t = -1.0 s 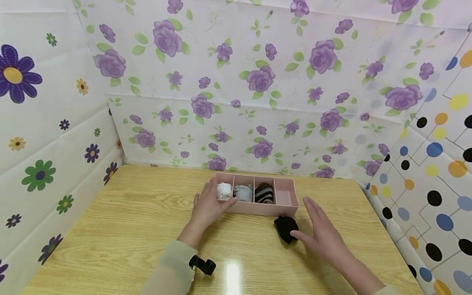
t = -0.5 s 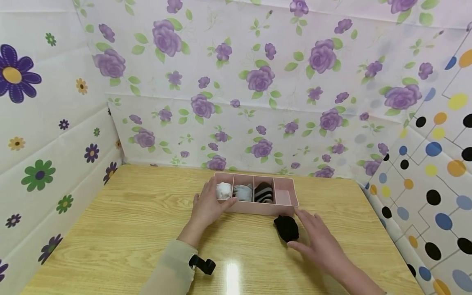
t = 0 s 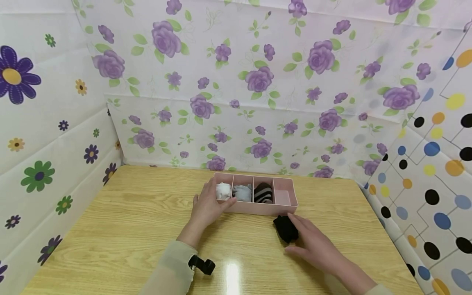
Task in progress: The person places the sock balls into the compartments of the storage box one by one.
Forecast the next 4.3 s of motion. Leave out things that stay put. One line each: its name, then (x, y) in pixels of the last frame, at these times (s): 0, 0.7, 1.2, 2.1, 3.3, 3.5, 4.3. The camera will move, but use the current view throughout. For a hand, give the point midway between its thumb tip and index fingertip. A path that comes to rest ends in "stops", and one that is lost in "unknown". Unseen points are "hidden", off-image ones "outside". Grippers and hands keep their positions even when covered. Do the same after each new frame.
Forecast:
black sock ball: (285, 229) (286, 229) (285, 229) (285, 229) (291, 199) (290, 194) (285, 190)
right hand: (282, 228) (281, 225) (281, 226) (283, 227) (289, 200) (288, 194) (281, 188)

